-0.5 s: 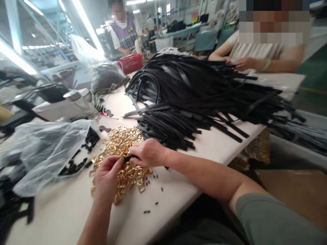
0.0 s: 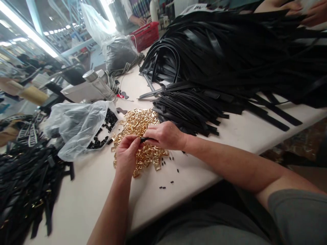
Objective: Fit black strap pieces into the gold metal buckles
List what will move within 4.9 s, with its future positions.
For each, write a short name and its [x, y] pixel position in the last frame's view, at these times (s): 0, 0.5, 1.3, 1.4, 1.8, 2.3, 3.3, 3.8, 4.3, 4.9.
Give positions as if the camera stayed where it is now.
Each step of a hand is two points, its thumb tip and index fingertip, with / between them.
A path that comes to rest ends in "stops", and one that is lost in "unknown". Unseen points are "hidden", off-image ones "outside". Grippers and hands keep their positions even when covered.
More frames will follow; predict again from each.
black strap piece: [146, 140] [147, 123] [148, 136] [147, 135] [148, 134] [149, 129] [148, 133] [148, 134] [149, 135] [149, 137]
left hand: [140, 139]/[136, 138] [135, 141]/[133, 138] [133, 135]/[133, 135] [134, 136]/[133, 135] [132, 136]/[132, 137] [129, 136]/[129, 137] [137, 138]/[135, 132] [139, 138]/[136, 132] [139, 140]/[136, 137] [140, 140]/[137, 138]
right hand: [145, 140]/[148, 138] [151, 124]/[152, 125] [147, 140]/[148, 140] [146, 140]/[147, 140] [146, 139]/[147, 138] [147, 133]/[148, 133] [146, 136]/[146, 134] [147, 136]/[148, 135] [147, 138]/[148, 137] [146, 140]/[146, 139]

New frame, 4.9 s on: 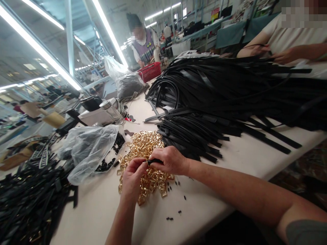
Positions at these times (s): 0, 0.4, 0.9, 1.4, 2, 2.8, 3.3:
gold metal buckle: [148, 163] [147, 163] [141, 163] [148, 161] [148, 164] [150, 166] [151, 164]
right hand: [152, 164]/[152, 162] [151, 164]/[152, 162] [158, 163]/[156, 164] [155, 163]/[155, 165] [150, 167]/[153, 169] [149, 170]/[157, 170] [153, 170]/[159, 169]

